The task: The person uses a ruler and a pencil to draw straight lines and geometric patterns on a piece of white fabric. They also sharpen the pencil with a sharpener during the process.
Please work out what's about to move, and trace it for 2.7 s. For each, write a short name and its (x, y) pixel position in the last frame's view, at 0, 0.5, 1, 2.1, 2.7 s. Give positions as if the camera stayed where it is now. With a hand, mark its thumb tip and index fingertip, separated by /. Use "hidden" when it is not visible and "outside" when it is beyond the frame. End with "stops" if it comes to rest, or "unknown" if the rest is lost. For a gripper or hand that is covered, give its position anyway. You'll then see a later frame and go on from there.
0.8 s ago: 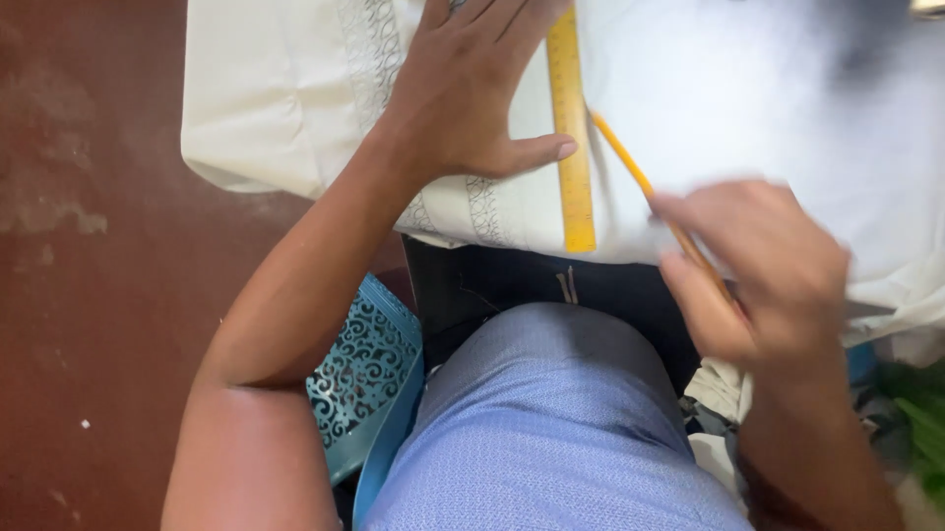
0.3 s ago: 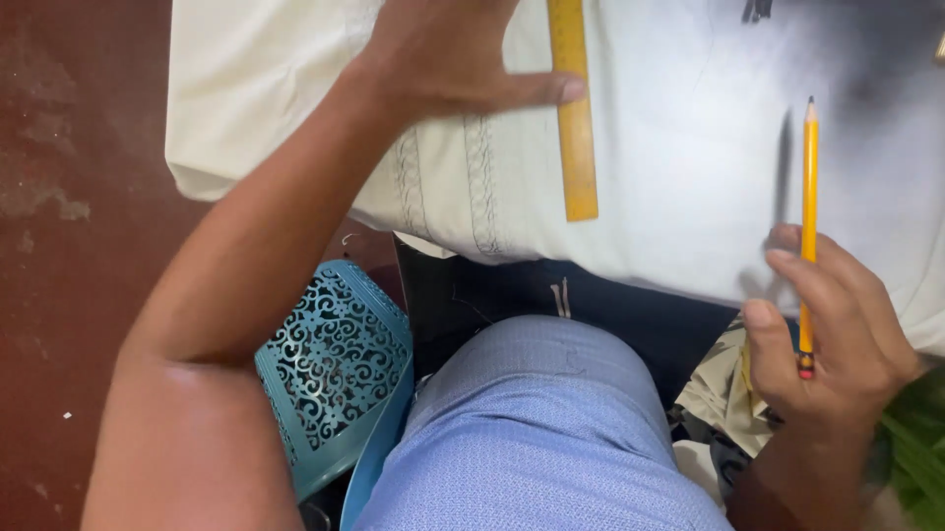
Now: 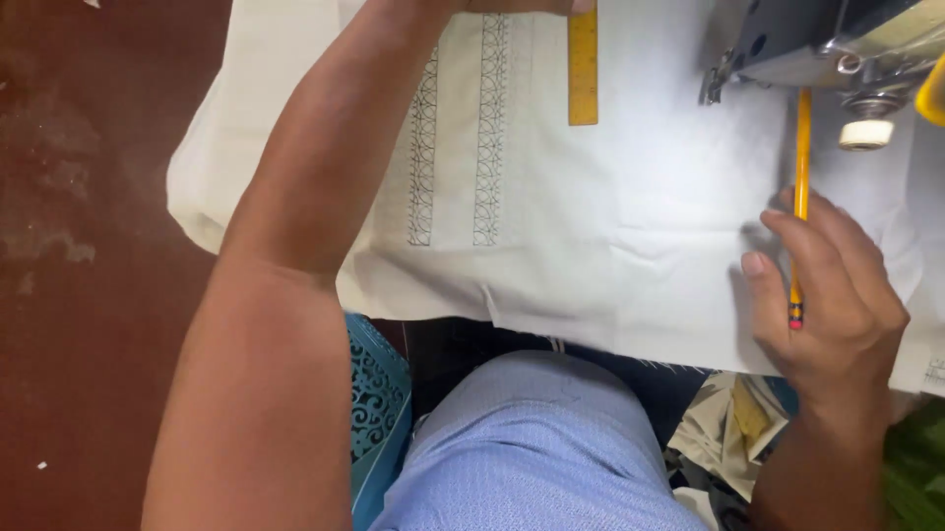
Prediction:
yellow pencil: (800, 199) (840, 189) (748, 265) (634, 96) (628, 100)
white embroidered fabric: (569, 155) (581, 149) (582, 138) (567, 165) (567, 165)
right hand: (763, 247)/(773, 218) (794, 234)/(811, 196) (731, 317)/(727, 271) (634, 108)/(620, 75) (633, 110)/(603, 76)

